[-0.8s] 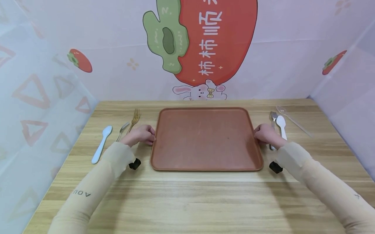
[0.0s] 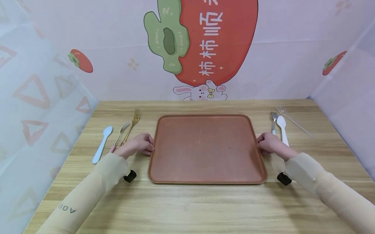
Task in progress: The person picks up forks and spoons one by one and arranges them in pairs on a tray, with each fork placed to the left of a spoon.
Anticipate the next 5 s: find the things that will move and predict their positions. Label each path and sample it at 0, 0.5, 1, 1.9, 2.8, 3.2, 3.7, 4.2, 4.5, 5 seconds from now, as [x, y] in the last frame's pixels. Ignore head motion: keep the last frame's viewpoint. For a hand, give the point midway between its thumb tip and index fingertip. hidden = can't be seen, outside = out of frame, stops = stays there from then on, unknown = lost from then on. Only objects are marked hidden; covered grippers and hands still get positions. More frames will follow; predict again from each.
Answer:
brown rectangular tray: [206, 148] [206, 153] [207, 159] [207, 169] stops
left hand: [150, 147] [149, 153] [148, 158] [145, 169] [146, 168] [142, 146] [134, 132] [128, 131] [125, 133] [123, 134]
right hand: [256, 146] [258, 151] [259, 158] [262, 166] stops

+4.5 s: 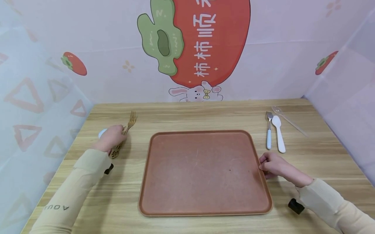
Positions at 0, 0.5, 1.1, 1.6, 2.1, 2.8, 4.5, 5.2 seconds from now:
ornate gold fork: [126, 133] [126, 133] [127, 134] [132, 143] [137, 148] [150, 156] [159, 166] [158, 167]
left hand: [120, 136] [119, 136] [120, 140] [124, 147] [132, 151] [146, 159] [155, 167] [148, 160]

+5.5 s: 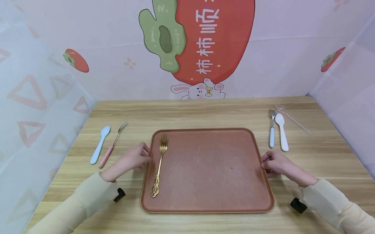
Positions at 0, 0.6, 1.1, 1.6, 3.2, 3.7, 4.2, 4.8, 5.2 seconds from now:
light blue plastic spoon: [100, 144] [100, 144] [100, 144] [100, 144] hidden [101, 142] [105, 140] [110, 137] [117, 138]
left hand: [146, 156] [135, 142] [122, 136] [109, 133] unknown

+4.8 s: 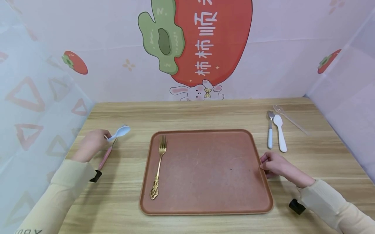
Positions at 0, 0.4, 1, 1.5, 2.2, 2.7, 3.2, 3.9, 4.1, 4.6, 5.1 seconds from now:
light blue plastic spoon: [110, 139] [116, 140] [131, 143] [141, 147] [155, 156] [164, 158] [172, 159] [175, 160] stops
left hand: [105, 142] [113, 142] [126, 145] [137, 149] [151, 159] [160, 162] [169, 161] [172, 160] stops

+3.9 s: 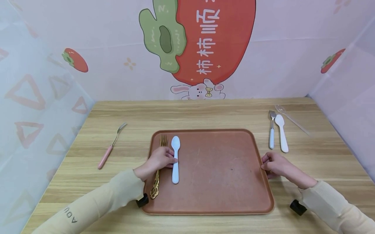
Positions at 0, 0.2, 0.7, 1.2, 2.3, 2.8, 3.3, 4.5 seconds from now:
left hand: [173, 159] [173, 159] [173, 159] [172, 158] [172, 159] [170, 156] [164, 151] [127, 133]

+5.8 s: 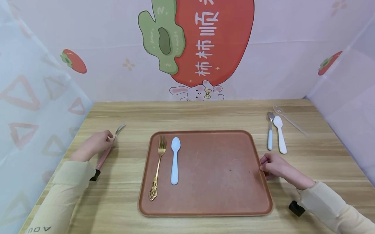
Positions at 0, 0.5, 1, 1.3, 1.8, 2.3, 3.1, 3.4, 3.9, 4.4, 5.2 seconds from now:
pink-handled steel fork: [111, 146] [110, 146] [111, 145] [112, 144] [118, 143] [122, 143] [130, 146] [135, 146] [142, 149] [148, 152] [158, 161]
left hand: [110, 140] [109, 145] [107, 145] [108, 146] [113, 146] [118, 146] [128, 147] [132, 147] [139, 150] [144, 155] [156, 162]

